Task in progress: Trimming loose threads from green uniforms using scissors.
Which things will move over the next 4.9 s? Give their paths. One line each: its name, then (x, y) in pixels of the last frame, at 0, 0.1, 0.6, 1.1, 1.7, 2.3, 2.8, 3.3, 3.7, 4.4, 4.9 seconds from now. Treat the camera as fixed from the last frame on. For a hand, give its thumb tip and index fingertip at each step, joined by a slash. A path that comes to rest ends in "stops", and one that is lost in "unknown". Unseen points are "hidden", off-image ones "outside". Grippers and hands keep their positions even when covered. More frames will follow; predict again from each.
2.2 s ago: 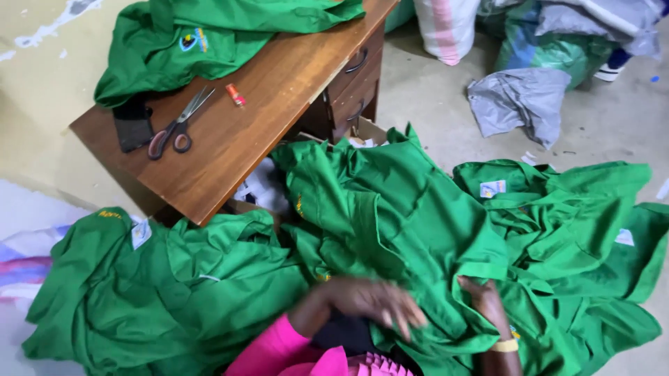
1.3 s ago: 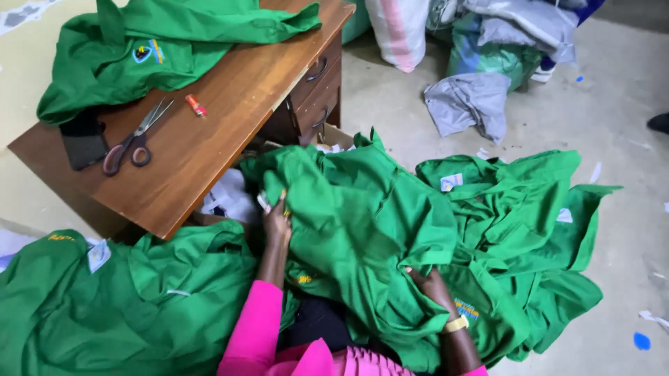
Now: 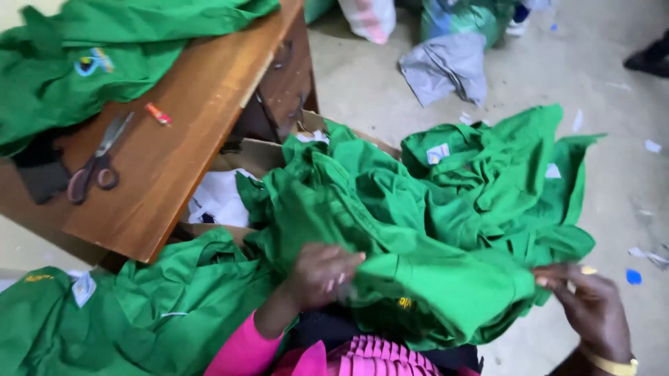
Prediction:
green uniform shirt with logo: (402, 261) (406, 261) (414, 264) (408, 263) (395, 254) (392, 249) (385, 241) (381, 254) (380, 243) (384, 242) (392, 239)
small thread snips: (351, 340) (340, 347) (407, 342) (329, 235) (350, 246) (369, 256) (381, 237) (416, 189) (399, 268) (397, 267) (389, 275)
left hand: (356, 277)/(362, 261) (362, 300)/(370, 281) (400, 342)/(408, 330) (366, 259)/(374, 243) (369, 327)/(373, 317) (384, 271)/(386, 260) (371, 232)/(378, 208) (405, 207)/(416, 187) (401, 263)/(408, 252) (387, 269)/(404, 256) (393, 290)/(405, 270)
right hand: (538, 290)/(534, 284) (575, 265)/(576, 271) (561, 280)/(541, 252) (503, 258)/(507, 241) (496, 226)/(494, 224) (421, 354)/(430, 298) (428, 288)/(422, 266) (426, 300)/(413, 285) (429, 286)/(421, 270) (427, 291)/(421, 270) (428, 295)/(424, 280)

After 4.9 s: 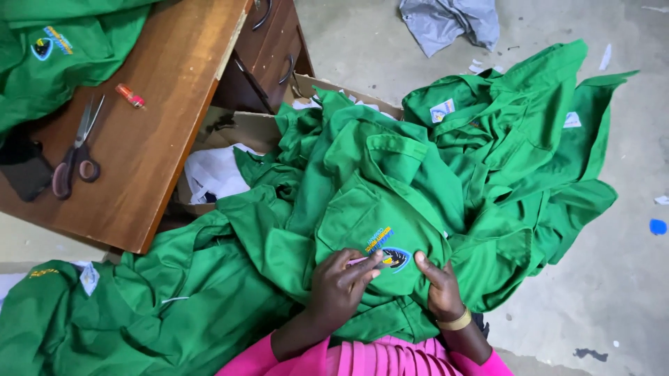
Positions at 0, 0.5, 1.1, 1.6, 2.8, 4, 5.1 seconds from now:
left hand: (373, 275)/(382, 253) (374, 274)/(381, 255) (376, 274)/(386, 259) (369, 267)/(375, 249) (370, 255)/(377, 241) (381, 263)/(383, 253) (381, 260)/(383, 251)
right hand: (419, 269)/(413, 255) (417, 266)/(412, 250) (418, 261)/(411, 245) (429, 254)/(410, 251) unknown

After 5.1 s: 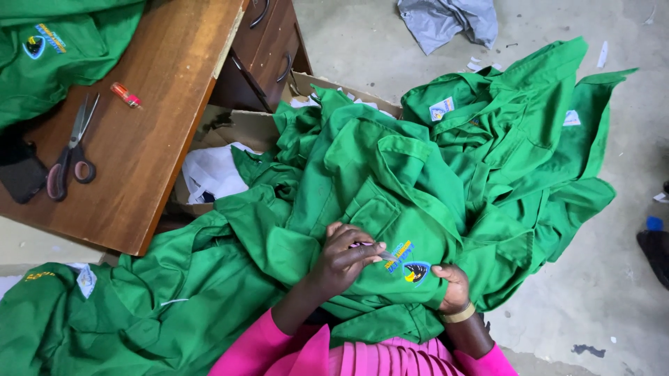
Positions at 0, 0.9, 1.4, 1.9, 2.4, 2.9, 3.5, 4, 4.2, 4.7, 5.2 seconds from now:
green uniform shirt with logo: hidden hidden hidden hidden hidden (365, 226) (367, 224) (369, 223) (374, 221) (416, 233) (383, 194)
small thread snips: (378, 252) (379, 252) (376, 247) (379, 248) (375, 250) (328, 211) (329, 227) (394, 301) (345, 237) (355, 226) (288, 185)
left hand: (383, 258)/(386, 249) (381, 256)/(382, 248) (379, 253)/(382, 246) (383, 253)/(385, 246) (381, 256)/(382, 246) (327, 224)/(334, 217) (342, 230)/(342, 213) (388, 285)/(408, 262) (350, 242)/(358, 219) (359, 227)/(374, 205) (293, 186)/(300, 182)

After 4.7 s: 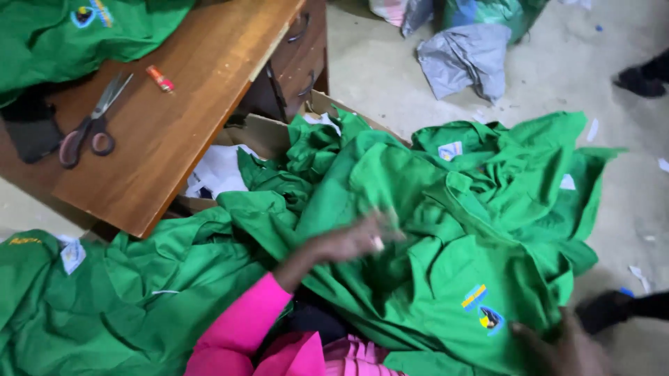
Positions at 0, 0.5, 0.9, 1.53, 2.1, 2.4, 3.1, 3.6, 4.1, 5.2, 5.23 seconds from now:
green uniform shirt with logo: (429, 261) (379, 194) (345, 141) (355, 135) (362, 136) (421, 185) (504, 241) (625, 160) stops
green uniform shirt with logo: (303, 162) (303, 162) (303, 162) (316, 146) (308, 138) (356, 135) (384, 202) (386, 197) (390, 213) (397, 221) (388, 220)
small thread snips: (376, 243) (306, 188) hidden hidden hidden hidden hidden (471, 273) (314, 184) hidden hidden
left hand: (380, 245)/(400, 226) (312, 190)/(319, 189) (312, 203)/(317, 200) (299, 132)/(299, 124) (314, 151)/(316, 146) (411, 206)/(419, 189) (274, 169)/(279, 166) (455, 273)/(465, 264) (328, 182)/(322, 162) (363, 194)/(370, 185) (385, 222)/(392, 216)
right hand: (518, 329)/(549, 318) (348, 217)/(354, 189) (352, 219)/(357, 190) (367, 222)/(370, 194) (366, 202)/(375, 176) (368, 208)/(381, 173) (418, 240)/(411, 238) (507, 206)/(486, 191) (461, 226)/(481, 196) (495, 266)/(542, 261) (502, 267)/(544, 259)

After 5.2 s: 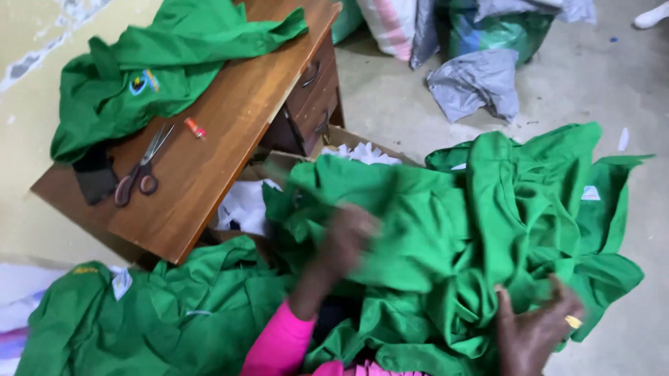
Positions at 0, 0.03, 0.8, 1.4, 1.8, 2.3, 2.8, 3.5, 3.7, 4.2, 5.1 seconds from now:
green uniform shirt with logo: (392, 251) (382, 251) (368, 257) (432, 268) (456, 268) (446, 258) (444, 259) (441, 257) (440, 258) (445, 258) (445, 258)
small thread snips: hidden hidden hidden (364, 279) (442, 357) (380, 344) (412, 276) (405, 278) (396, 264) (417, 301) (420, 300)
left hand: (364, 226)/(369, 218) (385, 252)/(391, 245) (446, 362)/(475, 364) (376, 273)/(369, 240) (432, 338)/(444, 327) (394, 353)/(413, 361) (416, 286)/(422, 252) (422, 284)/(424, 280) (411, 264)/(408, 257) (414, 315)/(425, 287) (418, 307)/(428, 288)
right hand: (500, 287)/(545, 279) (506, 288)/(546, 277) (416, 260)/(426, 267) (561, 277)/(564, 276) (514, 336)/(479, 313) (469, 290)/(450, 278) (473, 296)/(460, 280) (466, 300)/(454, 283) (465, 302)/(455, 284) (458, 308)/(454, 289) (465, 303)/(453, 287)

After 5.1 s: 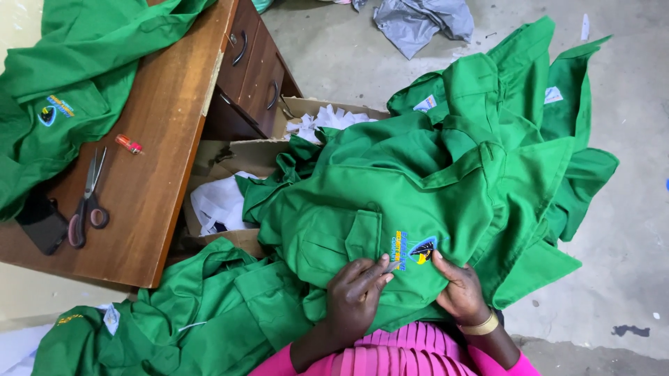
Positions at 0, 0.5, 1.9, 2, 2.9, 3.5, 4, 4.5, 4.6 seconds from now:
left hand: (386, 277)/(388, 257) (385, 276)/(388, 256) (383, 276)/(385, 258) (389, 281)/(383, 252) (379, 272)/(387, 247) (375, 271)/(386, 250) (381, 271)/(391, 253) (377, 266)/(388, 249) (377, 265)/(388, 249)
right hand: (438, 257)/(424, 244) (437, 257)/(423, 246) (435, 259)/(422, 249) (435, 259)/(421, 249) (433, 269)/(426, 254) (434, 271)/(428, 253) (425, 281)/(427, 261) (437, 264)/(426, 249) (438, 264)/(426, 251)

